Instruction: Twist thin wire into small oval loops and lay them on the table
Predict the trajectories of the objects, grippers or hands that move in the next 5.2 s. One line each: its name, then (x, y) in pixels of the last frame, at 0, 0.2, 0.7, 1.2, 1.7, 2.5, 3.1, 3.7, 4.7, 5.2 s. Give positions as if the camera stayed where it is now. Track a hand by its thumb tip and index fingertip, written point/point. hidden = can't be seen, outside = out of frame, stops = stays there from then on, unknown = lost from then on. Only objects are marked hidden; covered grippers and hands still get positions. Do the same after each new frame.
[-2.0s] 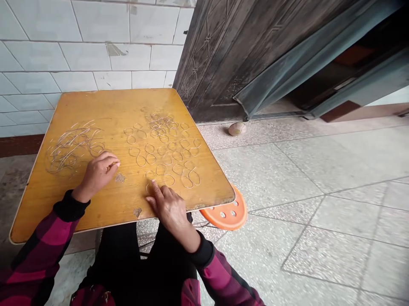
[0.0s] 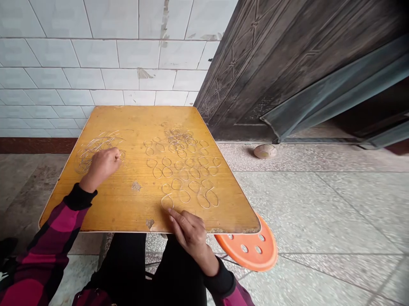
thin wire strand: hidden (108, 142) (101, 144) (116, 155) (122, 158) (127, 160) (133, 165) (149, 170) (152, 162) (150, 167)
figure-eight wire loop: (167, 201) (167, 201) (167, 201) (167, 201) (160, 184) hidden hidden hidden hidden hidden
batch of twisted wire loops: (188, 177) (188, 177) (189, 175) (177, 153) (174, 149) (175, 144) stops
left hand: (116, 158)/(118, 161) (106, 146)/(106, 146) (98, 142)/(94, 140) (114, 153)/(111, 152) (120, 157)/(118, 157) (125, 162)/(123, 161) (131, 164)/(128, 165) (130, 162)/(128, 161) (145, 176)/(146, 175) (147, 171)/(149, 179)
right hand: (174, 218)/(168, 210) (178, 216)/(175, 205) (184, 211)/(207, 184) (161, 158)/(177, 142) (165, 201)/(154, 192) (200, 201)/(191, 186) (204, 156)/(214, 147) (172, 153)/(171, 152) (154, 171)/(155, 174) (151, 175)/(150, 177)

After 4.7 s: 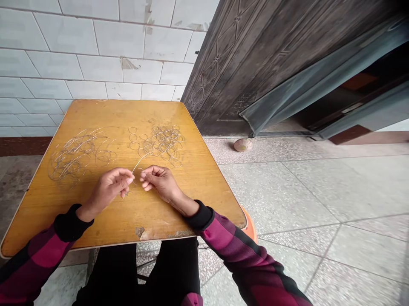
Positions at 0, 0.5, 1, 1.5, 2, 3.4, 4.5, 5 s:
thin wire strand: (138, 163) (136, 169) (134, 180) (136, 176) (135, 173) (141, 178) (142, 176) (140, 171)
left hand: (131, 180)/(132, 178) (132, 175)/(135, 183) (132, 179)/(130, 189) (133, 178)/(134, 175) (137, 177)/(141, 176) (136, 183)/(140, 183) (140, 186)/(143, 182) (137, 175)/(137, 175)
right hand: (141, 174)/(143, 176) (137, 178)/(136, 181) (138, 181)/(135, 176) (146, 171)/(143, 167) (143, 171)/(140, 168) (142, 173)/(144, 176) (146, 169)/(149, 172) (145, 171)/(146, 171)

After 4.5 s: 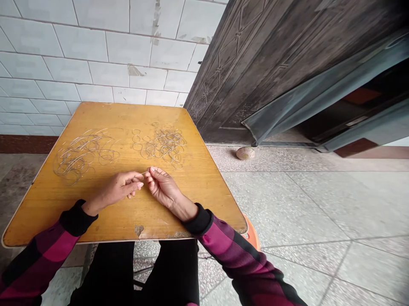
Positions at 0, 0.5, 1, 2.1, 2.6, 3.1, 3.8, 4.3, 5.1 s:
thin wire strand: (144, 174) (142, 169) (140, 170) (142, 177) (141, 183) (141, 191) (140, 193) (137, 175) (134, 173)
left hand: (141, 184)/(144, 181) (139, 172)/(139, 173) (135, 169)/(137, 174) (139, 180)/(138, 187) (140, 182)/(136, 192) (142, 187)/(137, 196) (142, 188)/(134, 196) (130, 174)/(131, 169) (131, 173)/(132, 177)
right hand: (148, 168)/(150, 170) (147, 169)/(148, 170) (146, 171)/(146, 172) (148, 165)/(153, 154) (146, 163)/(143, 156) (148, 176)/(135, 170) (142, 181)/(133, 176) (145, 168)/(145, 173) (140, 174)/(141, 176)

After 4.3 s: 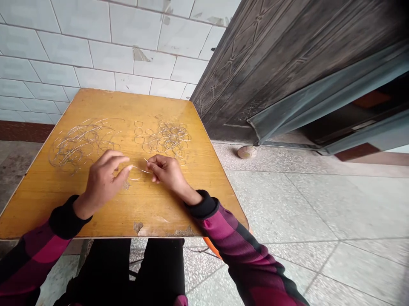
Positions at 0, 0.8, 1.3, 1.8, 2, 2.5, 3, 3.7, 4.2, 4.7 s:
left hand: (131, 169)/(132, 163) (132, 168)/(133, 172) (134, 165)/(134, 171) (133, 172)/(132, 180) (134, 172)/(134, 176) (135, 172)/(136, 178) (133, 173)/(133, 180) (134, 173)/(134, 180) (138, 169)/(135, 177) (138, 167)/(135, 171)
right hand: (148, 163)/(147, 168) (143, 169)/(143, 171) (138, 170)/(134, 166) (138, 175)/(136, 170) (141, 178)/(139, 176) (143, 178)/(141, 179) (142, 173)/(144, 178) (142, 171)/(143, 175) (141, 170)/(142, 174) (140, 166)/(139, 169)

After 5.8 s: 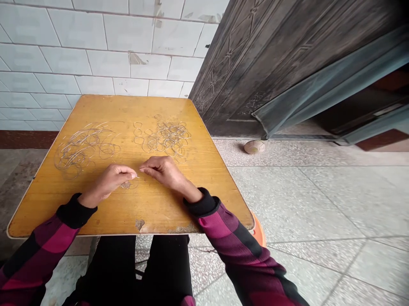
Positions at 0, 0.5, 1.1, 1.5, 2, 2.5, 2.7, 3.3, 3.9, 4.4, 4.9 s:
thin wire strand: (136, 177) (136, 179) (130, 167) (131, 169) (131, 171) (132, 170) (132, 170) (131, 168) (131, 169) (139, 175) (140, 180)
left hand: (136, 175)/(136, 180) (138, 176)/(134, 184) (129, 162)/(128, 166) (131, 164)/(130, 169) (133, 167)/(131, 171) (133, 165)/(131, 170) (133, 165)/(131, 171) (134, 164)/(131, 170) (132, 168)/(132, 171) (137, 174)/(136, 178) (140, 179)/(138, 186)
right hand: (141, 169)/(140, 172) (137, 167)/(138, 172) (132, 170)/(132, 173) (135, 168)/(135, 172) (134, 169)/(134, 173) (134, 169)/(138, 170) (135, 168)/(137, 171) (135, 169)/(136, 171) (135, 171)/(135, 176) (142, 161)/(142, 161) (137, 163)/(142, 168)

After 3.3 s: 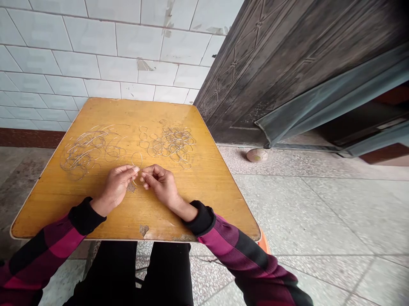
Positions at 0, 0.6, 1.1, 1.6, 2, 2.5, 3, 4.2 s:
thin wire strand: (137, 173) (137, 173) (145, 179) (145, 184) (136, 167) (134, 165) (136, 166) (141, 163)
left hand: (140, 169)/(137, 175) (138, 172)/(137, 175) (143, 178)/(141, 183) (146, 183)/(144, 191) (136, 168)/(134, 172) (137, 166)/(136, 168) (137, 166)/(137, 170) (139, 168)/(140, 172)
right hand: (141, 173)/(142, 176) (141, 176)/(141, 181) (149, 166)/(148, 166) (144, 168)/(148, 172) (142, 170)/(143, 172) (137, 177)/(137, 176) (142, 172)/(140, 173) (147, 169)/(141, 166)

